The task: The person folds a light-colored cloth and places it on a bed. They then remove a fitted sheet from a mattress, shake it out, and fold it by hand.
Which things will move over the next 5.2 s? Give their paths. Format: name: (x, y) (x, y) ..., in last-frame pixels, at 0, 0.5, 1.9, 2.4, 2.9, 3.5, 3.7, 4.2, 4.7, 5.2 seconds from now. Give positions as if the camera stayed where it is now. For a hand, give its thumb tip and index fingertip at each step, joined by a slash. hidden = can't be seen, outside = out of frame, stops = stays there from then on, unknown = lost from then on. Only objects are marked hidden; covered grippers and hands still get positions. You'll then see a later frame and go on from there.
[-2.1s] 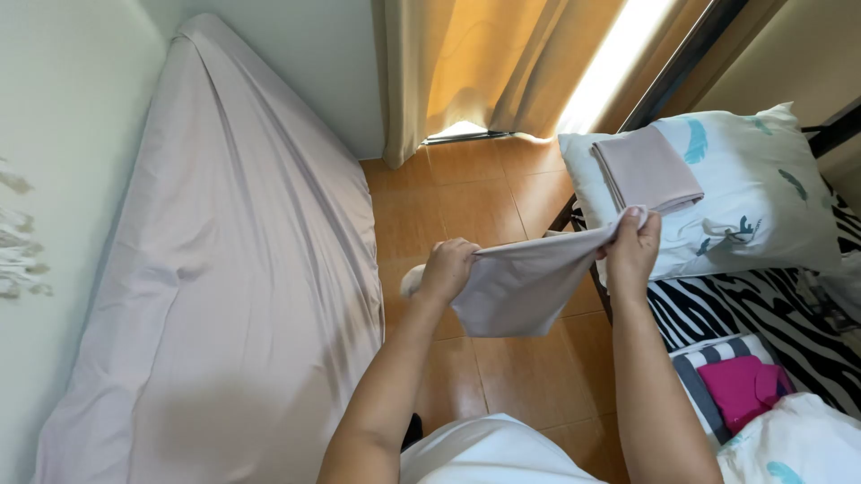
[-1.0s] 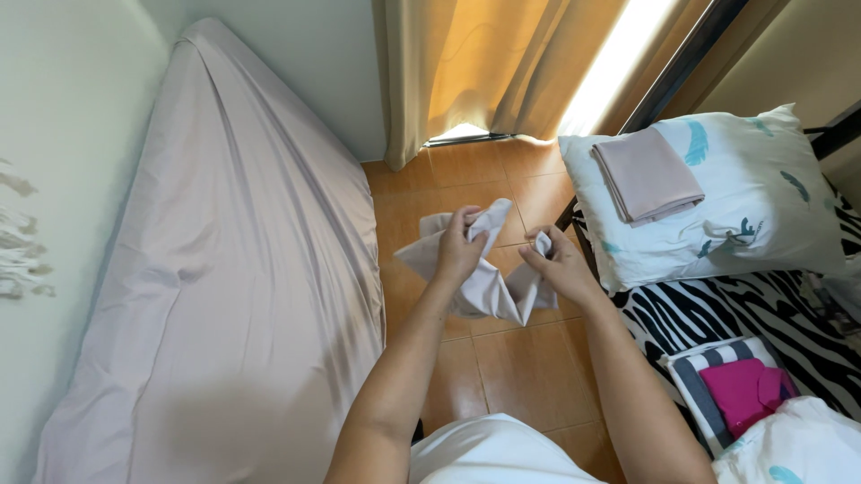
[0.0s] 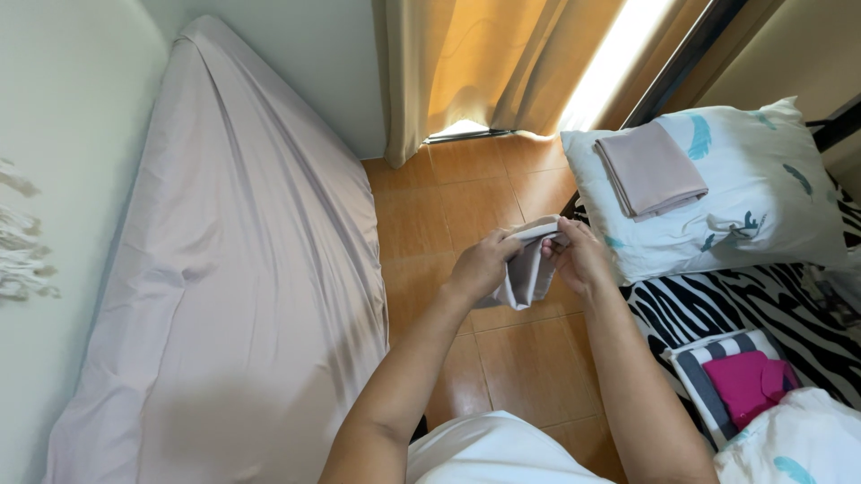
pale pink cloth: (525, 269) (546, 276) (523, 283) (551, 288) (580, 288) (537, 293) (547, 278) (594, 256) (616, 200) (607, 203)
left hand: (507, 251)/(518, 250) (506, 256)/(497, 252) (513, 245)/(505, 247) (517, 279)/(511, 271) (499, 228)/(507, 240) (491, 247)/(486, 196) (503, 222)/(510, 192) (570, 162)/(567, 163) (613, 101)/(621, 86) (642, 66)/(643, 40)
right hand: (564, 217)/(559, 225) (610, 237)/(628, 229) (561, 226)/(558, 217) (600, 226)/(598, 224) (609, 252)/(599, 240) (587, 277)/(593, 261) (584, 278)/(615, 251) (647, 208)/(657, 219) (692, 145)/(682, 152) (644, 109)/(664, 68)

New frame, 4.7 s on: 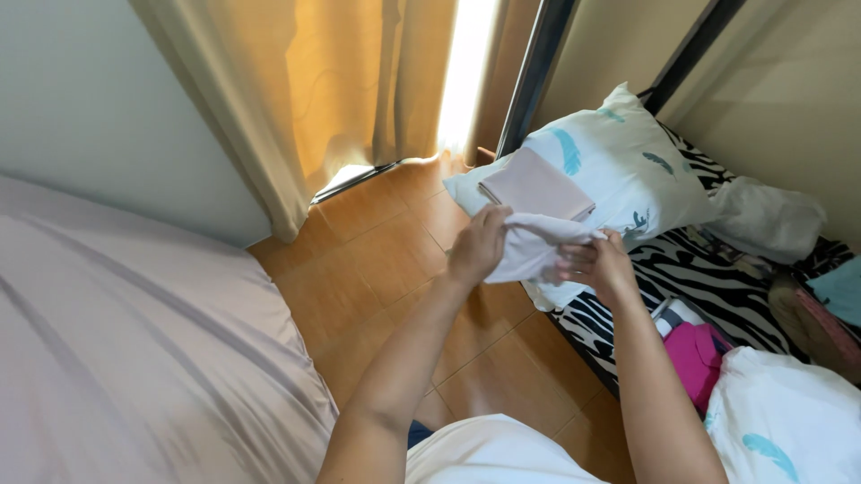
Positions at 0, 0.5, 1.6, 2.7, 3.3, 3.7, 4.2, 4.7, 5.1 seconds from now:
pale pink cloth: (535, 249) (525, 245) (540, 192) (534, 189) (545, 134) stops
left hand: (504, 225)/(507, 209) (521, 178)/(511, 144) (519, 104)/(515, 100) (494, 126)/(496, 104) (509, 152)/(523, 150) (566, 257)/(586, 254) (696, 364)/(714, 361) (824, 403)/(819, 381) (854, 441)/(836, 408)
right hand: (596, 234)/(588, 234) (538, 217)/(543, 165) (597, 162)/(586, 166) (554, 186)/(570, 192) (543, 223)/(571, 218) (586, 308)/(622, 311) (721, 413)/(744, 412) (850, 456)/(857, 451) outside

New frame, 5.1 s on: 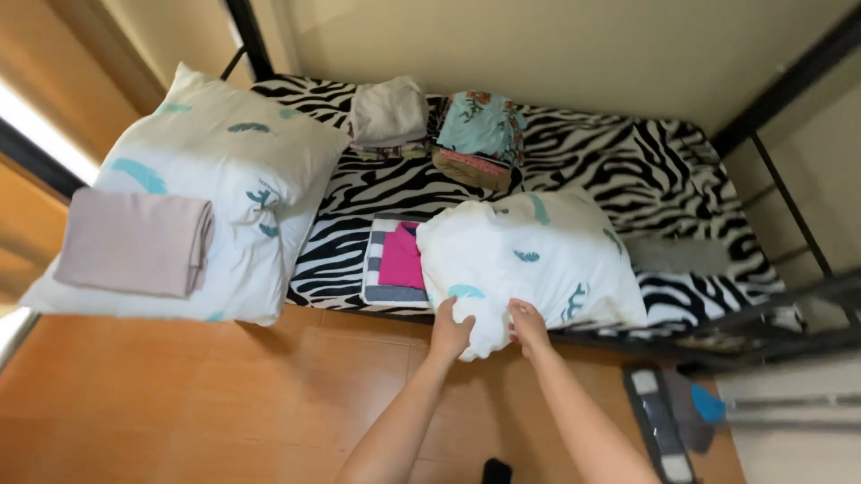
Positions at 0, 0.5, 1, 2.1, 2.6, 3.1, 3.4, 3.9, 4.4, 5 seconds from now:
pale pink cloth: (132, 242) (132, 242) (132, 242) (132, 242) (132, 242) (132, 242) (156, 265) (136, 262) (136, 260) (324, 265)
folded pale pink cloth: hidden hidden hidden hidden hidden hidden (55, 267) (17, 260) (10, 264) (273, 267)
white feather-print pillow: (529, 265) (494, 259) (502, 249) (370, 223) stops
left hand: (474, 317)/(457, 298) (488, 292)/(457, 263) (475, 273)/(472, 263) (386, 322)/(388, 307) (182, 378)/(185, 363) (102, 329)/(87, 317) (56, 296)/(27, 292) (12, 272)/outside (3, 266)/(21, 268) (260, 273)/(270, 274)
right hand: (511, 308)/(509, 304) (526, 262)/(527, 280) (541, 257)/(535, 260) (426, 313)/(435, 289) (215, 354)/(227, 333) (173, 268)/(198, 255) (145, 258)/(190, 250) (106, 250)/(135, 256) (123, 267)/(148, 260) (355, 272)/(366, 267)

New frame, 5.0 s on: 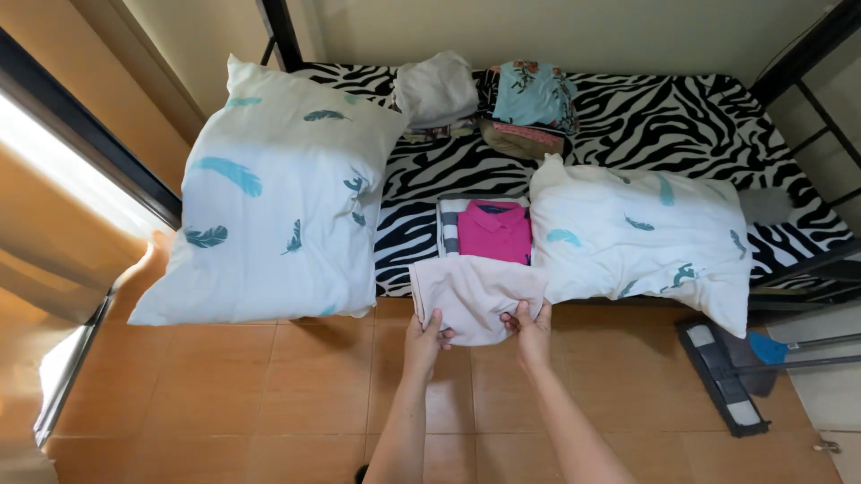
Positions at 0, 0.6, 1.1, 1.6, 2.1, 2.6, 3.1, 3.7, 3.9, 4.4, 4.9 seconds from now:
pale pink cloth: (478, 297) (488, 234) (511, 177) (504, 184) stops
folded pale pink cloth: (475, 302) (486, 235) (515, 177) (518, 161) (518, 161) hidden hidden hidden hidden hidden hidden
white feather-print pillow: (640, 237) (640, 237) (640, 237) (666, 147) (670, 155) (559, 152) (371, 172) (311, 98) (304, 128) (304, 124) (322, 130)
left hand: (439, 310)/(441, 310) (448, 251)/(448, 249) (483, 193)/(459, 179) (634, 178)/(606, 143) (669, 162)/(662, 157) (509, 243)/(496, 216) (367, 268)/(345, 244) (333, 167)/(296, 158) (333, 183)/(295, 181) (326, 207)/(273, 213) (319, 242)/(304, 240)
right hand: (523, 300)/(528, 295) (529, 240)/(533, 240) (557, 197)/(562, 187) (671, 199)/(657, 210) (682, 204)/(663, 209) (576, 199)/(575, 180) (420, 190)/(417, 172) (359, 93)/(360, 85) (355, 118)/(365, 100) (340, 165)/(348, 132) (355, 176)/(342, 150)

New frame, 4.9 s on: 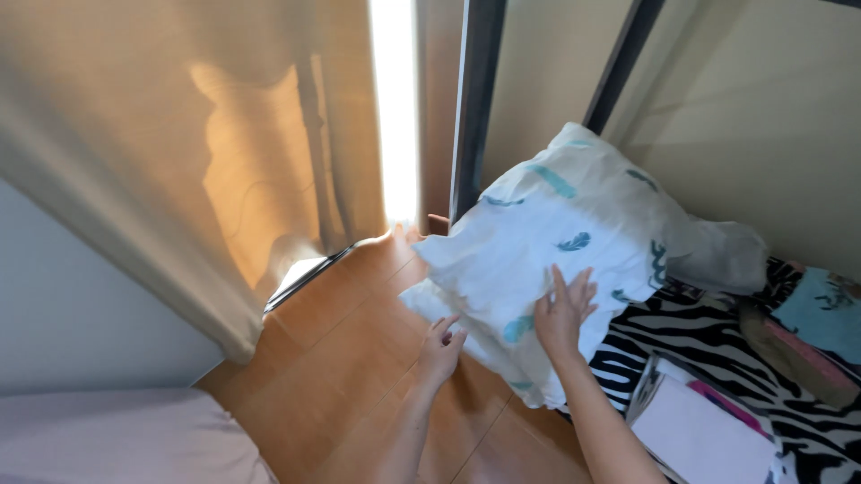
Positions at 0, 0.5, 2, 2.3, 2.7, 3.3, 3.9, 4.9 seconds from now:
white feather-print pillow: (545, 249) (572, 255) hidden hidden hidden hidden hidden hidden
pale pink fitted sheet: (121, 441) (121, 441) outside outside outside outside outside outside
left hand: (464, 332)/(456, 316) (379, 376)/(380, 363) outside outside outside outside unknown
right hand: (543, 300)/(551, 270) (413, 369)/(391, 351) outside outside outside outside outside outside

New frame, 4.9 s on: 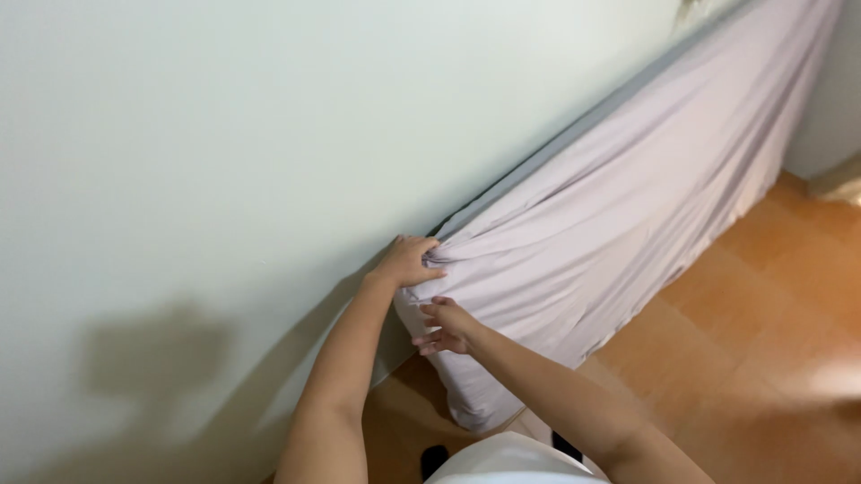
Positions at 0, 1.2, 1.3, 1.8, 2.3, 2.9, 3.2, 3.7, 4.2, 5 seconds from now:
pale pink fitted sheet: (612, 215) (586, 242) (586, 247) (619, 282) (620, 281) (526, 308) (528, 325) (504, 308) (492, 320) (485, 313)
left hand: (441, 279)/(436, 251) (450, 358)/(458, 354) (458, 373)/(468, 364) (477, 453)/(463, 427) (393, 449)/(396, 439) (386, 434)/(399, 431) (392, 433)/(400, 409) (383, 368)/(394, 345) (371, 382)/(391, 368) (375, 352)/(387, 357)
right hand: (421, 306)/(429, 297) (445, 337)/(437, 347) (459, 348)/(452, 357) (501, 396)/(489, 401) (478, 402)/(486, 392) (361, 474)/(383, 450) (397, 453)/(401, 438) (387, 422)/(401, 417) (386, 393)/(390, 385) (384, 432)/(388, 426)

